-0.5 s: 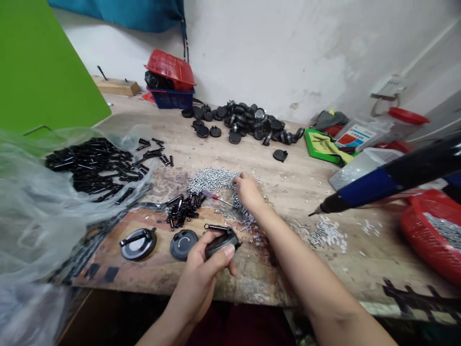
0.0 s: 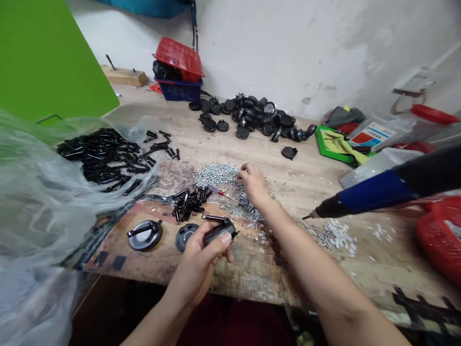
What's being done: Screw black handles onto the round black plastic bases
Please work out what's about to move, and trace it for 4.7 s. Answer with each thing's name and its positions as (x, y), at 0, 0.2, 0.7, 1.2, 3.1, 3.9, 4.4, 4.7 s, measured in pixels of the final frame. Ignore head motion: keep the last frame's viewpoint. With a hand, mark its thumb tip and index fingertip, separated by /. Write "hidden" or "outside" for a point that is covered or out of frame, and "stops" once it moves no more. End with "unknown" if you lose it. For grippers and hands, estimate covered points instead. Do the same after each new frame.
blue and black electric screwdriver: (400, 184) (400, 184) (400, 184) (400, 184) hidden outside outside outside
round black base with handle: (219, 235) (221, 236) (233, 247) (247, 259) (268, 276) (267, 274) (267, 283) (270, 280)
left hand: (230, 233)/(230, 226) (232, 238)/(231, 226) (249, 251)/(238, 227) (256, 262)/(245, 231) (281, 278)/(269, 269) (283, 276)/(269, 270) (288, 290)/(271, 280) (287, 287)/(272, 277)
right hand: (240, 177)/(237, 181) (249, 182)/(243, 182) (248, 239)/(247, 243) (261, 251)/(258, 260) unknown

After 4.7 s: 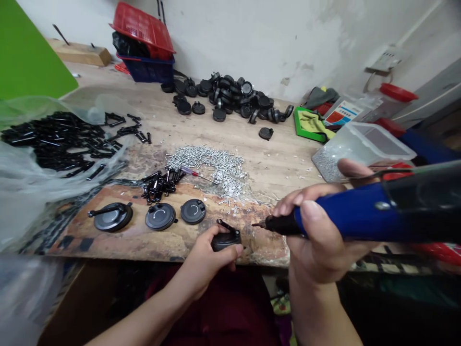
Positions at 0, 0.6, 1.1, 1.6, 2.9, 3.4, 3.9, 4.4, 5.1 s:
blue and black electric screwdriver: (389, 210) (348, 133) stops
round black base with handle: (226, 240) (213, 256) (115, 263) (120, 226) hidden (126, 224) stops
black plastic handle: hidden hidden hidden hidden hidden (192, 197) (195, 206) (207, 211) (206, 212)
left hand: (244, 246)/(235, 241) (221, 259)/(226, 237) (131, 262)/(120, 236) (129, 237)/(107, 216) (169, 175)/(167, 174) (189, 202)/(192, 196) (191, 215)/(196, 202) (208, 220)/(212, 201) (208, 219)/(210, 206)
right hand: (297, 198)/(341, 165) (220, 239)/(211, 236) (116, 247)/(119, 246) (122, 226)/(123, 222) (243, 192)/(239, 191) (229, 195)/(224, 195) (239, 197)/(234, 196) (232, 196)/(229, 200) (221, 204)/(218, 204)

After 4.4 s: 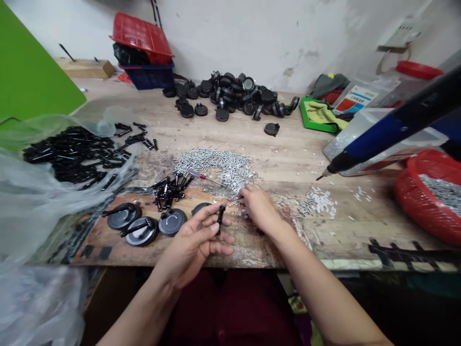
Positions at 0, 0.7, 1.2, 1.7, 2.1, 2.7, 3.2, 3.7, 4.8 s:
round black plastic base: (202, 210) (202, 210) (202, 210) (202, 210) (206, 219) (212, 225) (209, 224) (212, 222) (226, 249)
black plastic handle: (220, 216) (218, 217) (224, 221) (197, 234) (203, 218) (213, 221) (212, 222) (212, 219) (217, 238)
left hand: (221, 226)/(223, 206) (221, 224)/(222, 210) (220, 227)/(216, 216) (198, 241)/(199, 235) (202, 221)/(204, 217) (211, 227)/(214, 225) (208, 230)/(213, 223) (211, 228)/(215, 224) (214, 246)/(219, 241)
right hand: (242, 197)/(239, 202) (234, 209)/(230, 210) (233, 214)/(230, 219) (218, 227)/(213, 223) (213, 215)/(207, 211) (215, 224)/(210, 218) (214, 224)/(211, 218) (220, 224)/(211, 214) (215, 275)/(212, 233)

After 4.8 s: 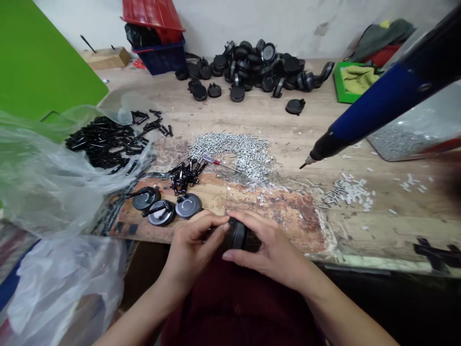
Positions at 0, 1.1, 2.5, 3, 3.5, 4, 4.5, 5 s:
round black plastic base: (237, 235) (248, 235) (272, 206) (267, 209) (275, 216) (272, 218) (259, 214) (213, 195)
black plastic handle: (229, 224) (235, 223) (280, 219) (269, 226) (272, 234) (272, 233) (261, 217) (209, 183)
left hand: (226, 231)/(231, 226) (229, 231)/(234, 224) (250, 190)/(250, 188) (261, 209)/(269, 205) (262, 216)/(266, 213) (258, 219)/(265, 209) (271, 254)/(261, 201) (225, 197)/(225, 192)
right hand: (226, 260)/(223, 218) (231, 258)/(235, 220) (278, 211)/(273, 193) (273, 215)/(270, 194) (280, 217)/(270, 197) (274, 218)/(269, 199) (265, 217)/(263, 198) (239, 158)/(234, 160)

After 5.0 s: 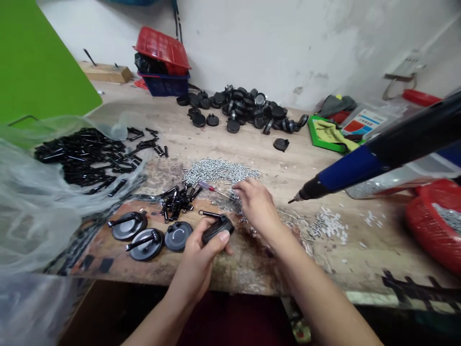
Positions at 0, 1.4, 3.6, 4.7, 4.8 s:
blue and black electric screwdriver: (382, 152) (382, 152) hidden outside outside
round black plastic base: (218, 231) (231, 248) (249, 259) (252, 265) (253, 270)
black plastic handle: (210, 214) (231, 233) (250, 241) (256, 246) (257, 251)
left hand: (227, 230)/(225, 225) (253, 261)/(240, 230) (270, 265)/(260, 260) (278, 275)/(267, 270) (280, 277)/(269, 273)
right hand: (238, 189)/(232, 190) (252, 248)/(261, 249) unknown

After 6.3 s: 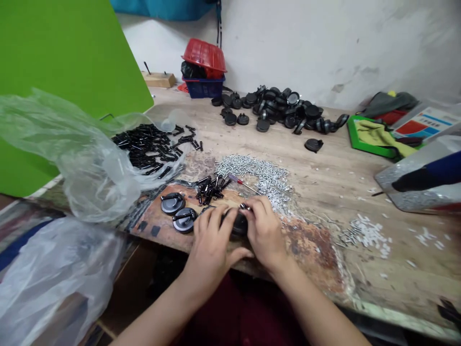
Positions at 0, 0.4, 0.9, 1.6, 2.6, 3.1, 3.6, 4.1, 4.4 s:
round black plastic base: (238, 222) (225, 207) (233, 208) stops
round black plastic base: (207, 210) (213, 217) (256, 241) (262, 240) (262, 240) (262, 240) (262, 240) (262, 240) (258, 241)
black plastic handle: (245, 208) (233, 199) hidden hidden (234, 209) stops
black plastic handle: hidden hidden hidden hidden (239, 178) (261, 216) (269, 225) (267, 224) (253, 231)
left hand: (240, 243)/(236, 213) (219, 224)/(212, 204) (247, 249)/(258, 225) (227, 187)/(226, 188) (240, 185)/(239, 177) (264, 220)/(264, 203) (268, 229)/(264, 215) (266, 232)/(264, 227) (253, 238)/(253, 234)
right hand: (246, 211)/(240, 208) (236, 204)/(233, 194) (257, 239)/(251, 230) (282, 205)/(276, 206) (285, 195)/(280, 196) (277, 204)/(279, 205) (280, 208)/(275, 211) (274, 224)/(275, 221) (267, 236)/(258, 223)

